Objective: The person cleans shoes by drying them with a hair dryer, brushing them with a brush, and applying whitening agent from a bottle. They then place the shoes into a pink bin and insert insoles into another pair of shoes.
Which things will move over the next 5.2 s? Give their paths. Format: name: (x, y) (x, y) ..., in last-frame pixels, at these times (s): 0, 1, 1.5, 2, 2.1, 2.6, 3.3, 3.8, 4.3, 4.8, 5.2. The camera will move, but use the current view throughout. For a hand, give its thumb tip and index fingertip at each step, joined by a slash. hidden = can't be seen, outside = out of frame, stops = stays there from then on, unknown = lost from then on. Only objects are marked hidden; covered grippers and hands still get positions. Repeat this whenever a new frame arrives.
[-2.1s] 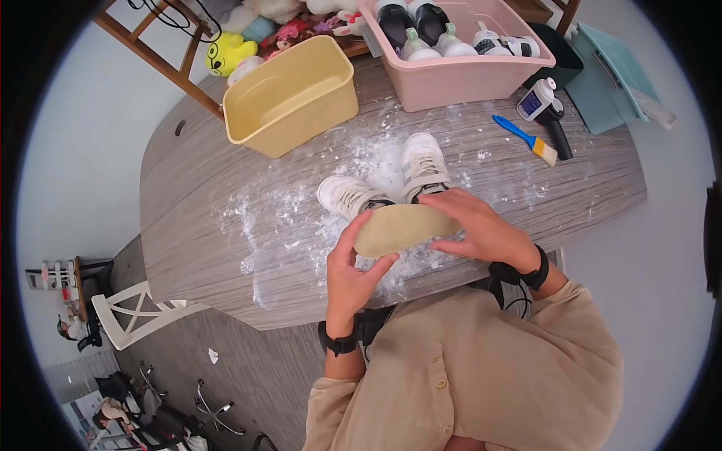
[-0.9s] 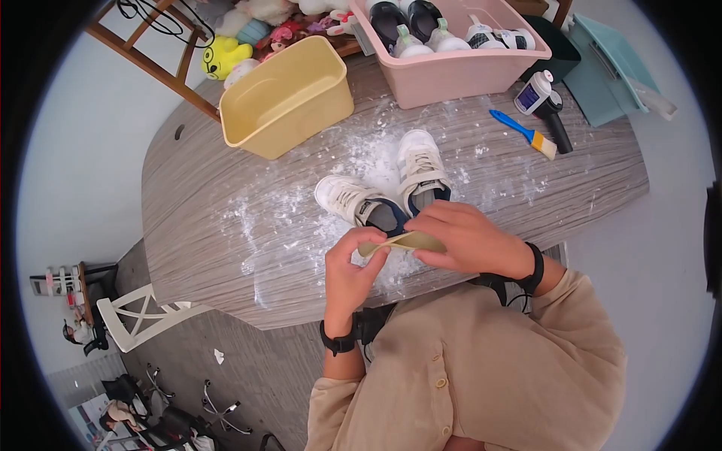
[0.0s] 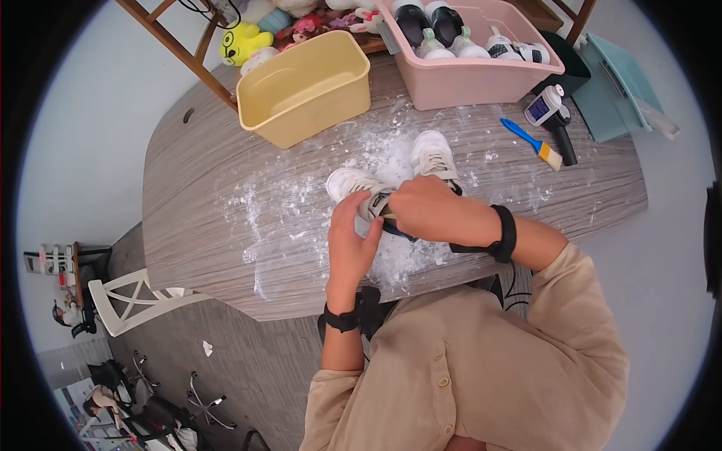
beige insole: (387, 210) (406, 214) (388, 214) (381, 217) (383, 217) (486, 178) (484, 186) (513, 173) (504, 157) (490, 170) (480, 179)
white sneaker with navy lining: (367, 200) (368, 219) (368, 218) (367, 219) (368, 219) (338, 207) stops
white sneaker with navy lining: (435, 165) (435, 165) (435, 165) (435, 165) (435, 165) (435, 165) (456, 178) (470, 182) (463, 188) (454, 200) (459, 199)
left hand: (377, 221)/(367, 195) (371, 247)/(355, 204) (370, 245)/(355, 205) (371, 244)/(355, 205) (369, 244)/(354, 205) (332, 232)/(322, 198) (447, 215)/(443, 186) (455, 225)/(452, 172) (450, 216)/(449, 187) stops
right hand: (405, 219)/(412, 214) (437, 221)/(426, 203) (413, 214)/(404, 208) (402, 218)/(393, 215) (407, 217)/(398, 213) (521, 194)/(518, 179) (491, 203)/(496, 182) (531, 185)/(528, 178) (529, 174)/(524, 166) (466, 197)/(456, 185) (509, 195)/(503, 171)

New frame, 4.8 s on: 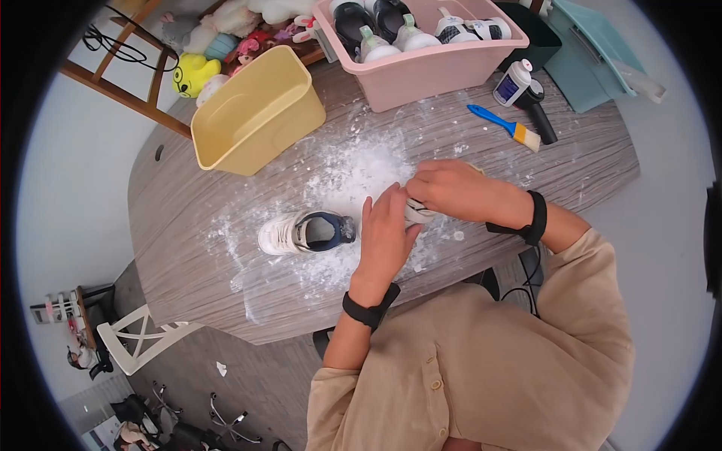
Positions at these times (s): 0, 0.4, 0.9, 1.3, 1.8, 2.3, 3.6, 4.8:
beige insole: (451, 174) (442, 183) (430, 195) (466, 149) (414, 145) (422, 159) (431, 151) (387, 220)
white sneaker with navy lining: (417, 211) (423, 208) (423, 207) (416, 205) (418, 184) (425, 190) (389, 203) (366, 226)
left hand: (417, 226)/(410, 190) (418, 228)/(415, 192) (420, 229)/(415, 189) (410, 235)/(392, 188) (412, 221)/(402, 191) (431, 209)/(407, 178) (380, 210)/(374, 191) (378, 218)/(392, 200)
right hand: (432, 203)/(418, 193) (478, 195)/(466, 172) (452, 197)/(449, 192) (509, 153)/(506, 145) (455, 165)/(454, 157) (445, 183)/(450, 178) (450, 169)/(451, 161) (404, 263)/(382, 213)

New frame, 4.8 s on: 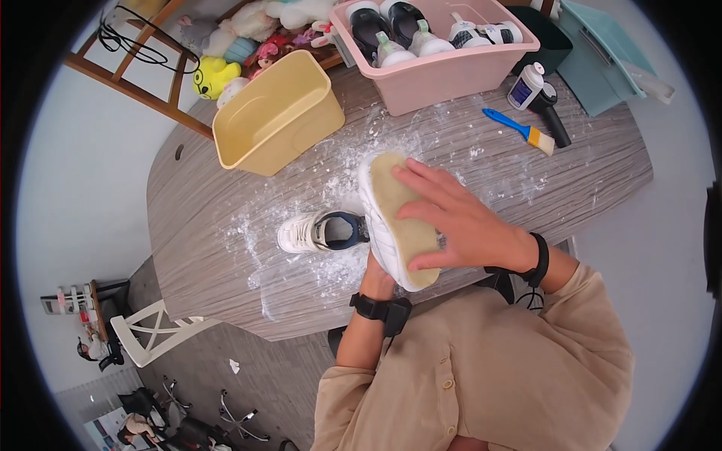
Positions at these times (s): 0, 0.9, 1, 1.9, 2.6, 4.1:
beige insole: (403, 219) (429, 206) (435, 199) (439, 190) (407, 205) (395, 215)
white sneaker with navy lining: (382, 225) (401, 215) (406, 209) (419, 208) (385, 217) (360, 216)
left hand: (394, 218)/(408, 201) (398, 214)/(403, 196) (400, 215)/(396, 193) (408, 216)/(397, 201) (381, 215)/(391, 196) (395, 231)/(400, 210)
right hand: (419, 262)/(398, 212) (424, 233)/(411, 188) (433, 215)/(424, 180) (448, 193)/(444, 143) (423, 237)/(412, 213) (405, 260)/(396, 237)

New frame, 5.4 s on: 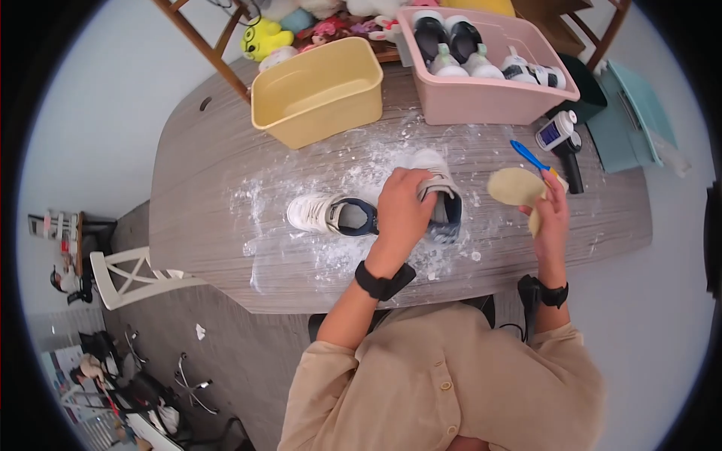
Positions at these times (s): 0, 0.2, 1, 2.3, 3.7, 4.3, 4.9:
beige insole: (522, 194) (538, 197) (528, 179) (403, 179) (410, 212) (400, 212) (397, 215)
white sneaker with navy lining: (332, 214) (332, 214) (332, 214) (369, 206) (385, 216) (376, 215) (376, 216)
white sneaker with navy lining: (435, 194) (450, 177) (483, 176) stops
left hand: (428, 190)/(427, 176) (453, 179)/(452, 167) (354, 193)/(335, 191) (375, 219)/(359, 199) (365, 207)/(397, 191) (355, 212)/(393, 192) (354, 213)/(390, 187)
right hand: (536, 201)/(541, 171) (552, 200)/(554, 177) (537, 183)/(537, 165) (425, 203)/(418, 173) (424, 239)/(416, 207) (415, 269)/(413, 234) (416, 270)/(412, 236)

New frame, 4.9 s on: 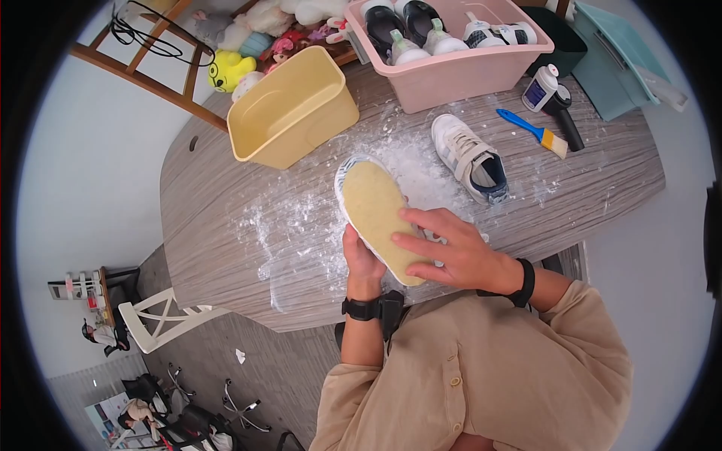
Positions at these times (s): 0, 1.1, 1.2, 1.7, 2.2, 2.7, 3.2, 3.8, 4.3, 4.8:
beige insole: (382, 220) (400, 197) (400, 197) (401, 196) (424, 206) (429, 189) (421, 212) stops
white sneaker with navy lining: (365, 223) (383, 210) (383, 210) (384, 210) (390, 206) (383, 215) (364, 211) (364, 211) (364, 211) (381, 216)
left hand: (342, 225)/(377, 189) (374, 225)/(372, 194) (375, 226)/(373, 194) (376, 223)/(372, 195) (373, 226)/(362, 200) (384, 224)/(367, 208) (396, 250)/(387, 214) (399, 236)/(394, 213) (401, 230)/(394, 214) (379, 236)/(365, 198)
right hand: (414, 270)/(400, 239) (418, 233)/(414, 203) (418, 233)/(413, 202) (418, 230)/(413, 200) (419, 217)/(417, 190) (458, 195)/(442, 171) (449, 203)/(432, 185) (437, 240)/(420, 196) (428, 230)/(424, 209) (437, 212)/(436, 203)

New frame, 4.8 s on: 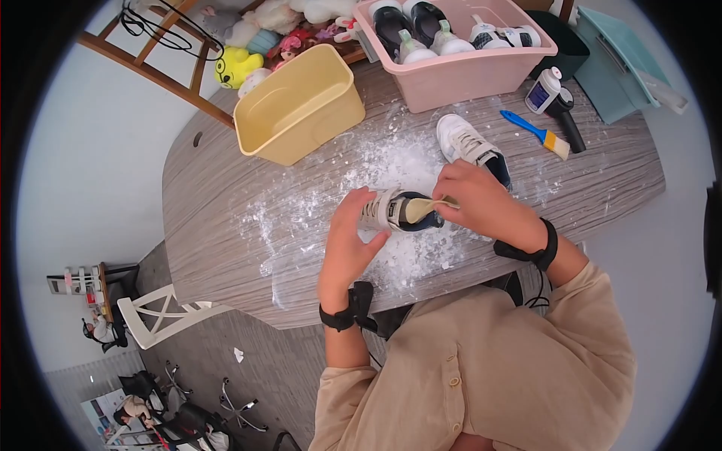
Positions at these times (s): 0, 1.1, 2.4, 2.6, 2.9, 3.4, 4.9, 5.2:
beige insole: (422, 209) (413, 207) (407, 203) (416, 202) (415, 203) hidden (412, 202) (413, 201)
right hand: (442, 208)/(442, 199) (427, 218)/(411, 190) (412, 215)/(400, 193) (434, 215)/(415, 182) (433, 211)/(423, 192) (408, 209)/(406, 207) (436, 218)/(439, 210) (439, 211)/(440, 210)

